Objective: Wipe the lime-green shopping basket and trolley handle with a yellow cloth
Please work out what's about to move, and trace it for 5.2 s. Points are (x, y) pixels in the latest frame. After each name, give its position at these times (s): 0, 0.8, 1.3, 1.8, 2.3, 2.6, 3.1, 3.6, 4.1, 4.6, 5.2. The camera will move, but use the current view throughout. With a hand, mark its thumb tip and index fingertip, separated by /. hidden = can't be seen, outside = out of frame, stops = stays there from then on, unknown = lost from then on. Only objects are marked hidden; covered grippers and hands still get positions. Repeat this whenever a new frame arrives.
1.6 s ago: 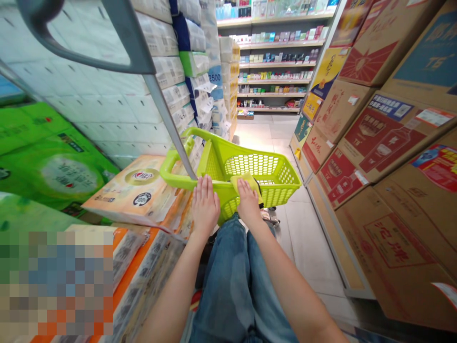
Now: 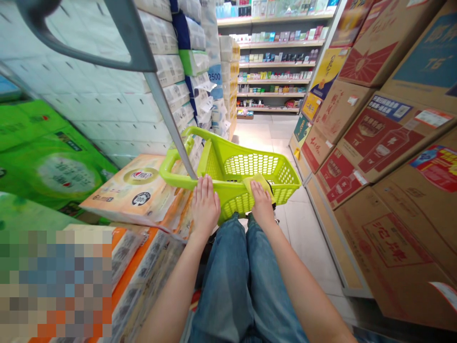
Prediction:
yellow cloth: (258, 185) (259, 185) (228, 183) (263, 186) (262, 187) (240, 185) (250, 186) (249, 187) (240, 186) (241, 185) (258, 187)
right hand: (259, 204)/(251, 182) (260, 205)/(251, 182) (221, 197)/(215, 179) (263, 205)/(255, 183) (261, 205)/(255, 182) (237, 200)/(229, 180) (252, 206)/(242, 182) (246, 203)/(238, 181) (243, 204)/(231, 181) (239, 199)/(231, 179) (259, 204)/(249, 182)

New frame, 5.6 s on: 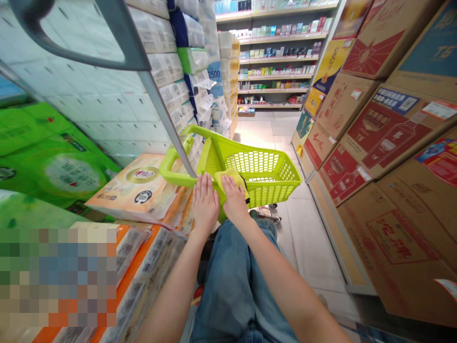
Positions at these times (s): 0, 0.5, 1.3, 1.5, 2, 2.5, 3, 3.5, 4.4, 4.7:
yellow cloth: (231, 182) (254, 184) (239, 181) (260, 182) (227, 180) (263, 183) (238, 182) (246, 182) (232, 181) (262, 183)
right hand: (229, 196)/(221, 177) (256, 203)/(247, 180) (240, 199)/(228, 178) (260, 201)/(250, 179) (225, 195)/(216, 177) (264, 202)/(254, 179) (236, 198)/(228, 177) (247, 201)/(237, 178) (234, 200)/(222, 178) (263, 203)/(253, 180)

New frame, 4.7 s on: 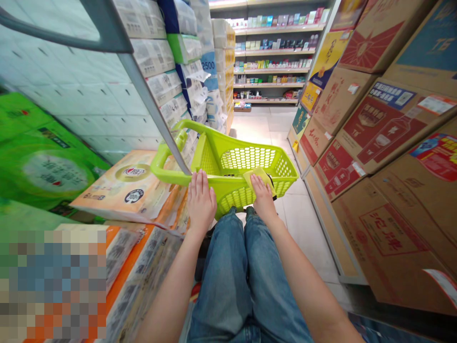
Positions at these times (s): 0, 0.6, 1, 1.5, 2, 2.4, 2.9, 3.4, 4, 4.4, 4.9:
yellow cloth: (258, 179) (225, 177) (257, 179) (223, 177) (254, 179) (232, 178) (248, 180) (235, 178) (255, 179) (228, 179) (252, 180)
right hand: (260, 199)/(250, 176) (222, 193)/(212, 174) (258, 198)/(249, 176) (219, 191)/(209, 174) (254, 198)/(245, 176) (229, 196)/(220, 174) (250, 199)/(239, 175) (232, 196)/(224, 174) (256, 199)/(245, 175) (228, 195)/(217, 174) (254, 200)/(244, 176)

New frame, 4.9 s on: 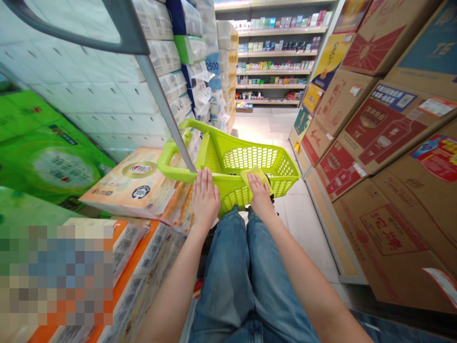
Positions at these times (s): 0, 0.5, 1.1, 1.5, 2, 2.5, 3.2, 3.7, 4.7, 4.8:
yellow cloth: (256, 178) (225, 176) (264, 178) (227, 175) (259, 178) (229, 176) (243, 179) (249, 178) (253, 178) (259, 179)
right hand: (257, 198)/(247, 175) (221, 189)/(215, 172) (263, 196)/(257, 173) (224, 191)/(213, 172) (259, 197)/(251, 174) (227, 190)/(216, 172) (239, 194)/(232, 172) (252, 195)/(242, 174) (253, 196)/(244, 175) (258, 196)/(250, 175)

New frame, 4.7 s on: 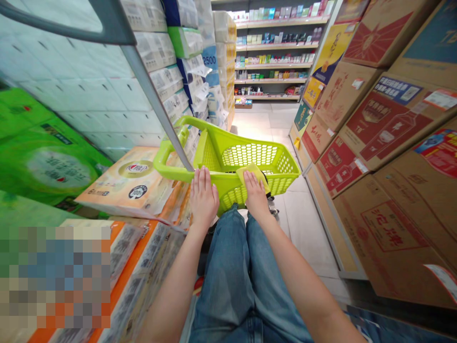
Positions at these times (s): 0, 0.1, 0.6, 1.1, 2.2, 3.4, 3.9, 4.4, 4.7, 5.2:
yellow cloth: (252, 176) (259, 176) (226, 174) (260, 176) (249, 178) (227, 174) (255, 177) (255, 178) (281, 178) (304, 188)
lime-green shopping trolley: (230, 162) (230, 162) (229, 161) hidden (229, 163) (230, 161) (231, 163) (229, 166) (230, 167) (234, 171)
right hand: (253, 194)/(243, 173) (258, 194)/(249, 173) (222, 189)/(212, 170) (259, 194)/(252, 172) (246, 192)/(238, 171) (221, 189)/(213, 171) (256, 194)/(246, 173) (253, 191)/(244, 172) (280, 193)/(270, 173) (302, 204)/(297, 183)

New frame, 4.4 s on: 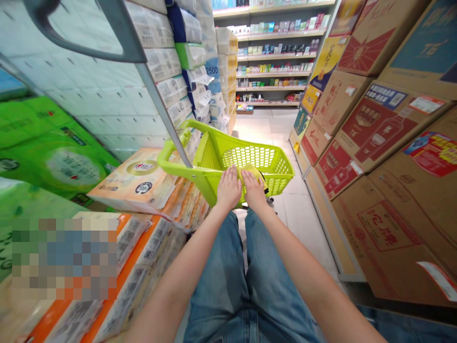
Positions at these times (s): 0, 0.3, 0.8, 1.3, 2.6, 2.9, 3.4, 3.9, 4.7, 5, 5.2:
yellow cloth: (251, 176) (277, 176) (298, 186) (286, 193) (280, 197) (292, 202) (258, 195) (284, 204) (288, 203) (262, 196) (256, 195)
lime-green shopping trolley: (228, 165) (228, 166) (232, 169) (238, 173) (233, 173) (230, 173) (227, 173) stops
left hand: (239, 180)/(235, 166) (238, 182)/(237, 169) (244, 184)/(243, 178) (257, 199)/(257, 183) (250, 202)/(249, 184) (246, 201)/(243, 184) (241, 203)/(239, 186) stops
right hand: (249, 188)/(241, 171) (275, 191)/(266, 172) (297, 202)/(292, 181) (278, 208)/(273, 186) (277, 217)/(268, 193) (287, 218)/(285, 193) (255, 211)/(246, 190) (277, 222)/(274, 194) (285, 225)/(281, 197) (257, 212)/(249, 190) (250, 209)/(241, 189)

